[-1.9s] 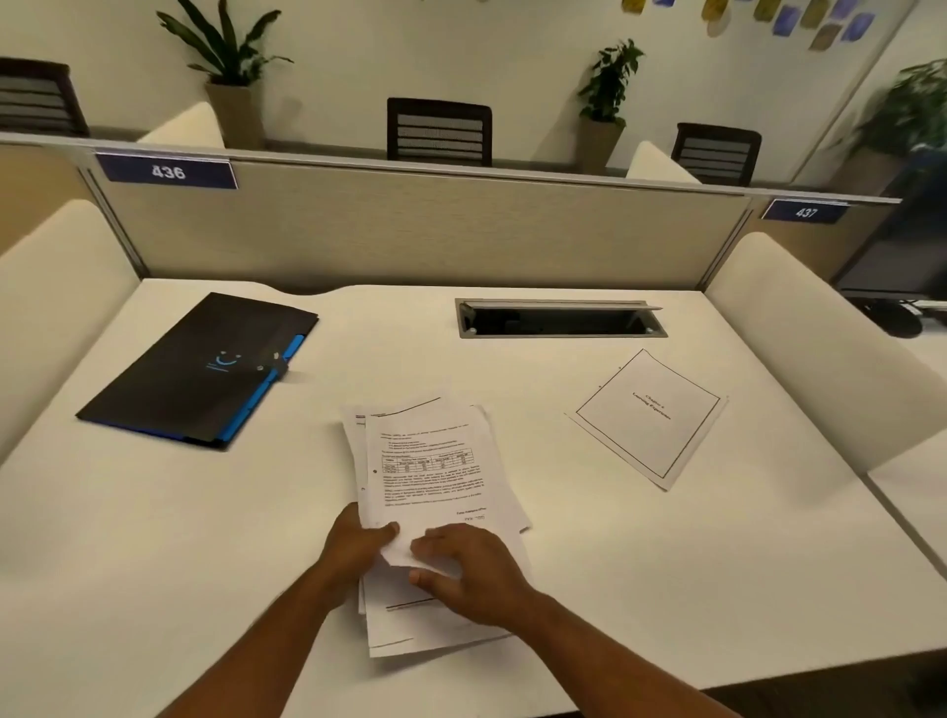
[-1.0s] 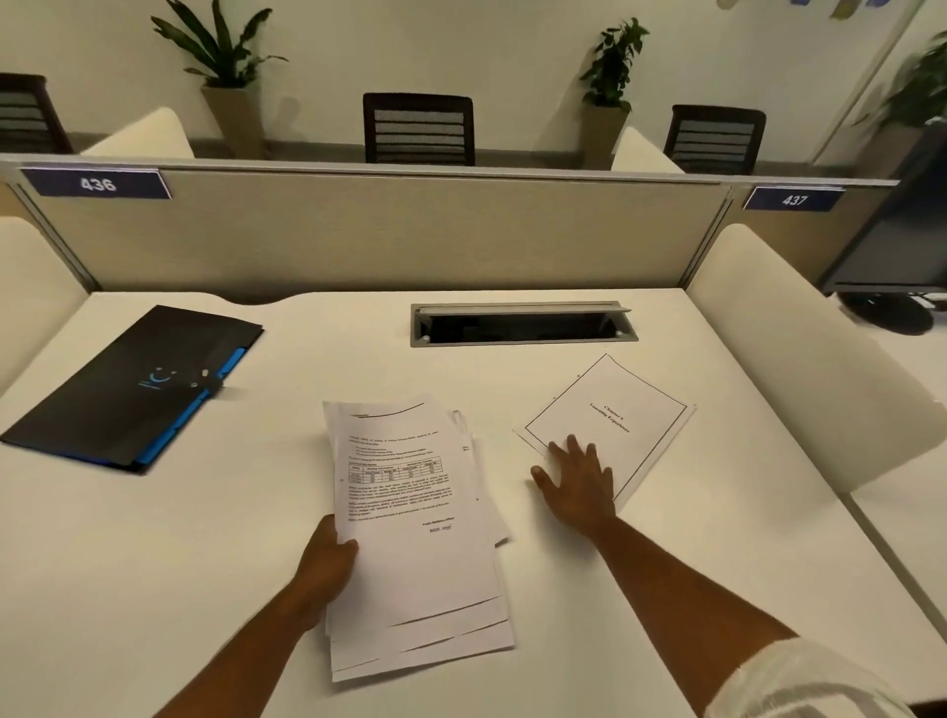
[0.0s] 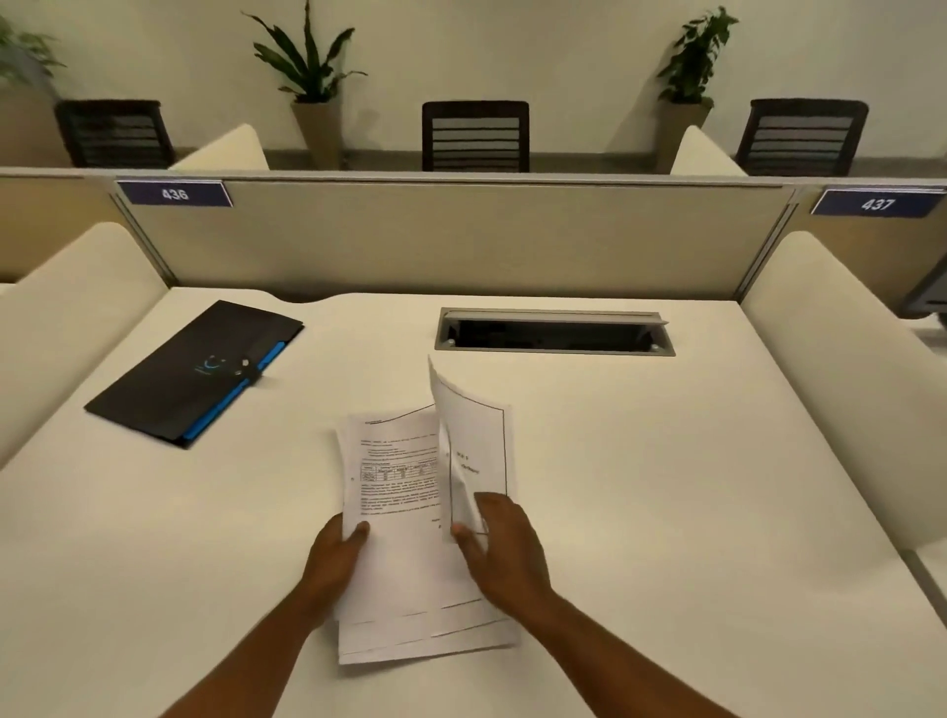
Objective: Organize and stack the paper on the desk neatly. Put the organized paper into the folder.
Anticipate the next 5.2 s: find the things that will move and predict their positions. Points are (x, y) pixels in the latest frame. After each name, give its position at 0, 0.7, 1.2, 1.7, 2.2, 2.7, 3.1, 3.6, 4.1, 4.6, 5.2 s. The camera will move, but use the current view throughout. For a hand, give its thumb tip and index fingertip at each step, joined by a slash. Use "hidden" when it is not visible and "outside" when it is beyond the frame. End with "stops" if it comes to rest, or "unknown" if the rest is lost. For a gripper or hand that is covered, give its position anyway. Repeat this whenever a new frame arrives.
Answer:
stack of printed papers: (414, 533) (436, 522) (417, 384) (386, 455) (378, 423) (387, 427) (385, 409) (391, 432) (401, 451) (391, 437) (391, 433)
bordered chapter title sheet: (476, 459) (434, 492) (417, 391) (373, 456) (364, 432) (372, 435) (371, 410) (376, 438) (385, 454) (373, 443) (376, 439)
left hand: (365, 522)/(367, 513) (383, 538)/(375, 511) (353, 421)/(347, 410) (351, 432)/(325, 414) (329, 419)/(300, 388) (334, 424)/(308, 400) (332, 416)/(318, 394) (334, 425)/(317, 401) (358, 466)/(336, 446) (358, 462)/(333, 434) (355, 438)/(324, 422)
right hand: (454, 523)/(468, 500) (475, 485)/(520, 450) (466, 410)/(498, 395) (433, 439)/(455, 417) (419, 419)/(468, 385) (434, 432)/(476, 392) (436, 406)/(452, 381) (433, 419)/(455, 398) (420, 444)/(453, 416) (414, 436)/(448, 405) (430, 425)/(453, 402)

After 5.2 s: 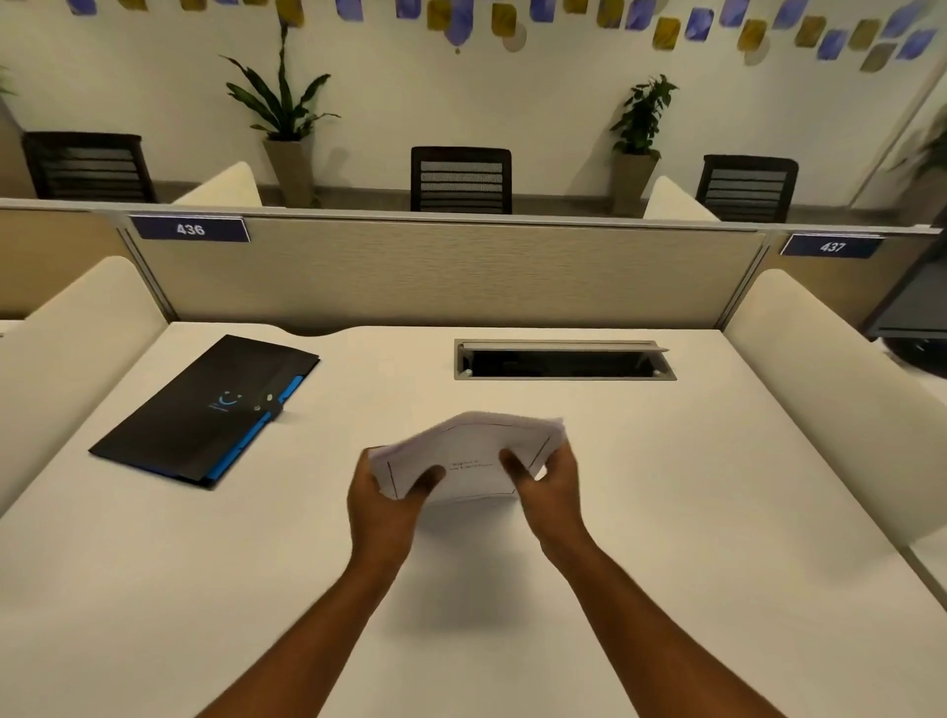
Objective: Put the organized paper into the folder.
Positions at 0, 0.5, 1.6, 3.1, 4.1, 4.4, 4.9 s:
stack of printed papers: (468, 459) (465, 464) (469, 460) (480, 495) (494, 501) (501, 502) (500, 510)
bordered chapter title sheet: (468, 463) (465, 468) (469, 464) (483, 498) (494, 504) (503, 507) (501, 513)
left hand: (435, 465)/(404, 451) (408, 440)/(391, 423) (407, 470)/(396, 459) (388, 484)/(331, 446) (413, 545)/(394, 523) (414, 540)/(380, 501) (404, 536)/(394, 513)
right hand: (501, 449)/(521, 427) (512, 428)/(531, 404) (522, 440)/(529, 427) (556, 474)/(557, 453) (561, 518)/(582, 491) (576, 511)/(578, 459) (568, 512)/(574, 486)

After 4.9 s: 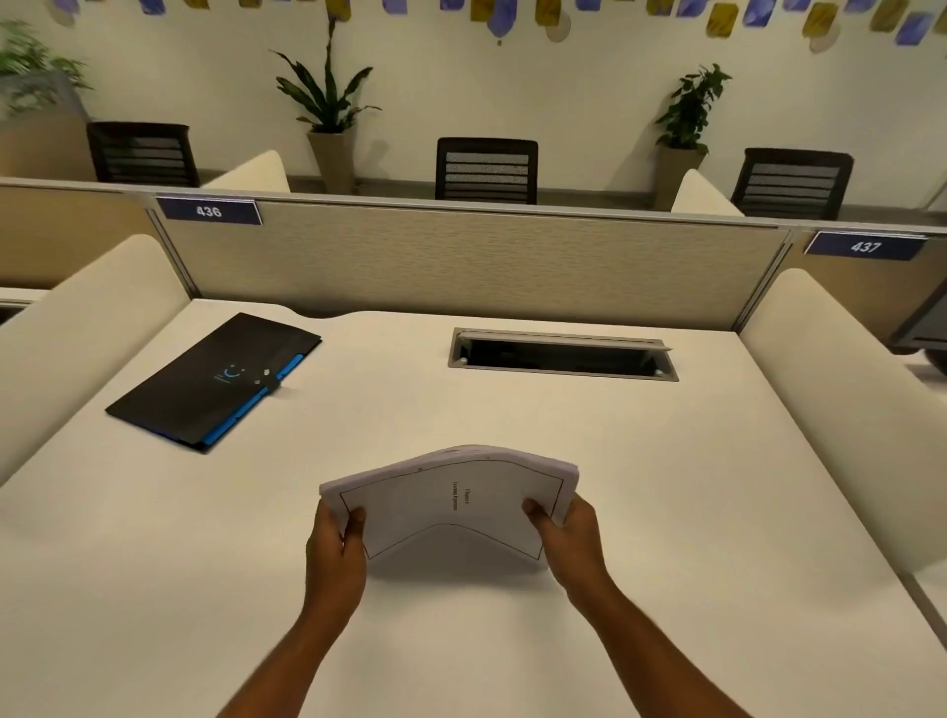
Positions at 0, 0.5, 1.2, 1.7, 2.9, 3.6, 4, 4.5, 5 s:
stack of printed papers: (456, 493) (476, 497) (494, 483) (502, 488) (500, 486) (523, 480) (563, 466) (581, 455) (581, 455)
bordered chapter title sheet: (457, 496) (478, 500) (494, 483) (501, 491) (500, 488) (524, 477) (563, 464) (581, 453) (581, 453)
left hand: (360, 509)/(353, 487) (379, 530)/(378, 503) (419, 514)/(406, 491) (443, 461)/(421, 427) (434, 536)/(436, 511) (459, 526)/(461, 527) (509, 501)/(515, 503) (533, 478)/(534, 480) (534, 481)/(528, 488)
right hand: (525, 501)/(533, 476) (556, 519)/(557, 498) (549, 520)/(552, 520) (558, 487)/(560, 469) (551, 545)/(545, 519) (582, 549)/(577, 530) (634, 530)/(618, 513) (652, 509)/(638, 502) (636, 492)/(651, 493)

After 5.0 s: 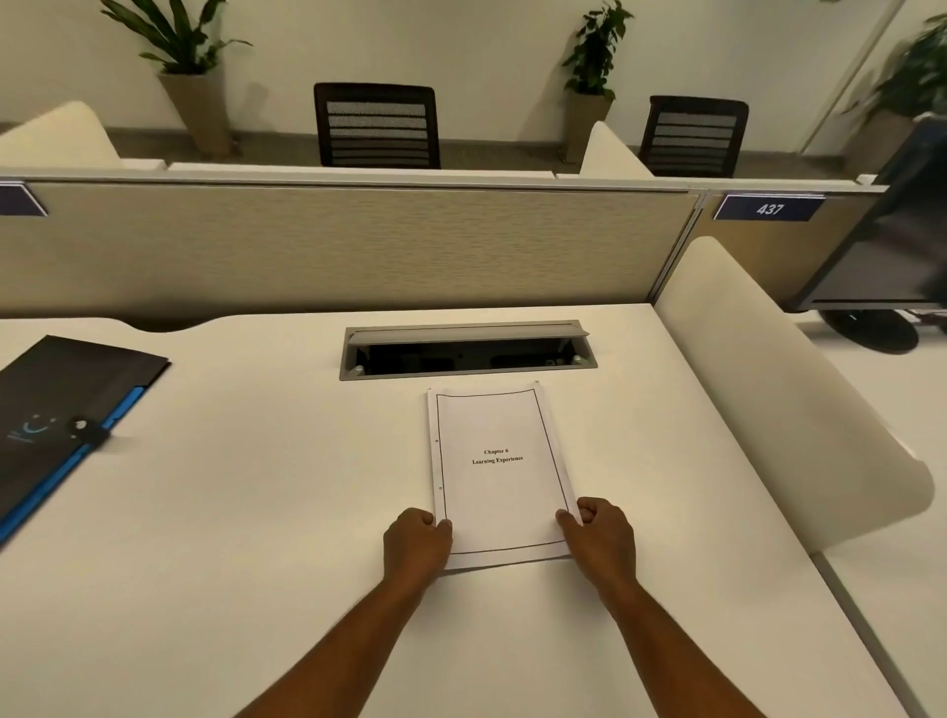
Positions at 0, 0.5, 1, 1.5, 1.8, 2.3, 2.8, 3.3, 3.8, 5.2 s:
black and blue smiley folder: (44, 422) (44, 422) (44, 422) (44, 422) (44, 422) (44, 422) (45, 438) (64, 445) (87, 469) (289, 597)
left hand: (444, 522)/(437, 533) (460, 542)/(444, 549) (468, 548)/(438, 534) (410, 567)/(382, 537) (252, 592)/(236, 572) outside outside outside outside (286, 622)/(268, 568)
right hand: (559, 514)/(575, 508) (549, 525)/(573, 510) (550, 534)/(585, 511) (501, 539)/(531, 509) (411, 555)/(430, 523) (185, 559)/(207, 529) (76, 518)/(113, 493) (61, 437)/(129, 417) (136, 442)/(130, 452) (374, 562)/(389, 548)

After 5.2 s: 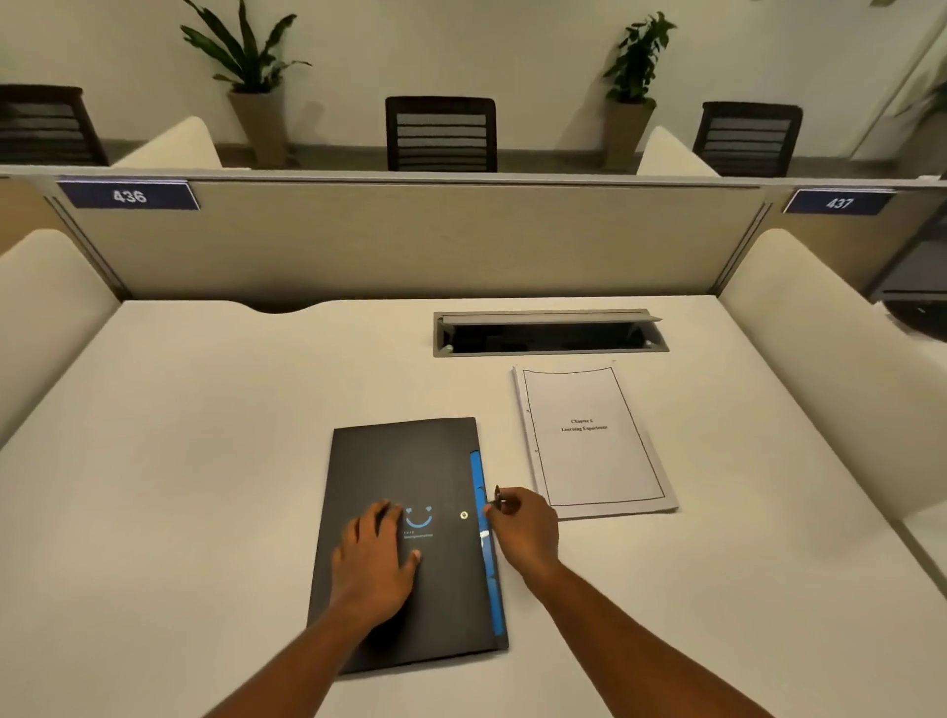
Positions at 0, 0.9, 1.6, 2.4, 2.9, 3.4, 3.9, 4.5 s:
stack of printed papers: (589, 437) (586, 438) (588, 439) (617, 400) (612, 429) (608, 446) (577, 491) (542, 486)
bordered chapter title sheet: (589, 435) (585, 435) (587, 437) (615, 402) (609, 431) (605, 445) (575, 487) (539, 483)
left hand: (418, 548)/(397, 504) (556, 479)/(540, 451) (561, 484)/(538, 454) (548, 419)/(558, 410) (552, 445)/(542, 420) (545, 478)/(539, 465) (513, 496)/(514, 491) (484, 564)/(435, 514)
right hand: (487, 505)/(496, 495) (623, 451)/(660, 445) (625, 443)/(636, 438) (671, 442)/(682, 423) (659, 440)/(681, 422) (652, 476)/(661, 451) (632, 509)/(626, 486) (596, 493)/(587, 478)

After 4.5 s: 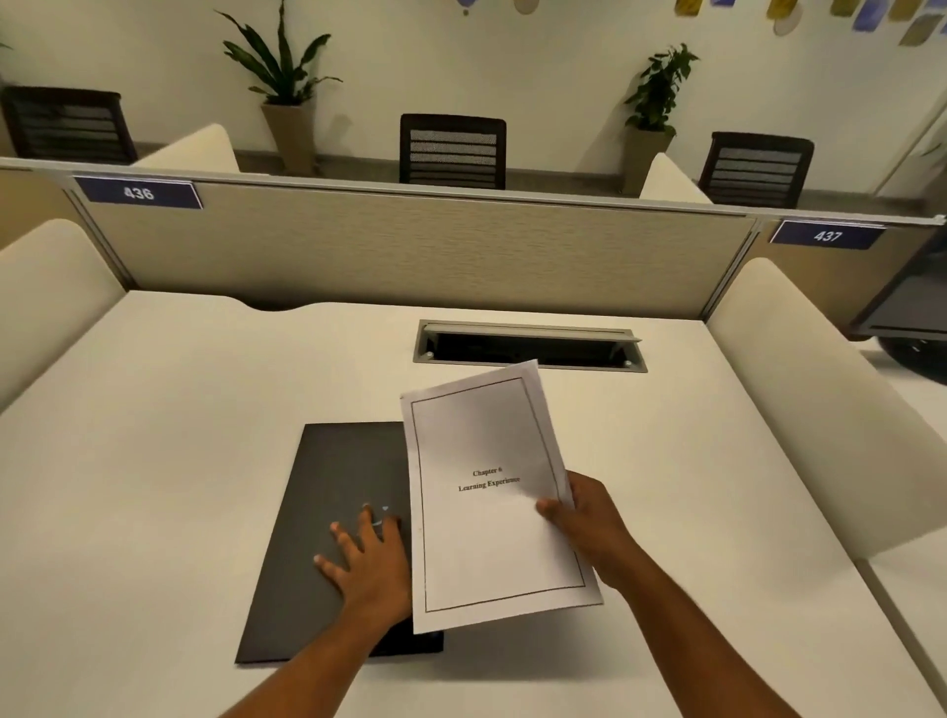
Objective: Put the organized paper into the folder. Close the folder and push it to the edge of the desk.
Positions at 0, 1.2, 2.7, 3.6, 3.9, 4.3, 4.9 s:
stack of printed papers: (491, 493) (519, 504) (434, 511) (458, 506) (474, 500) hidden hidden
bordered chapter title sheet: (491, 490) (520, 501) (431, 511) (453, 506) hidden hidden hidden
black and blue smiley folder: (349, 533) (348, 534) (387, 535) (406, 533) stops
left hand: (431, 567)/(390, 513) (371, 530)/(368, 494) (415, 498)/(424, 495) (452, 523)/(442, 490) (472, 550)/(478, 512) (493, 552)/(467, 519) (476, 580)/(463, 521)
right hand: (542, 503)/(534, 488) (561, 526)/(556, 507) (443, 509)/(459, 489) (466, 510)/(482, 494) (505, 509)/(517, 483) (505, 513)/(509, 501) (479, 507)/(475, 504)

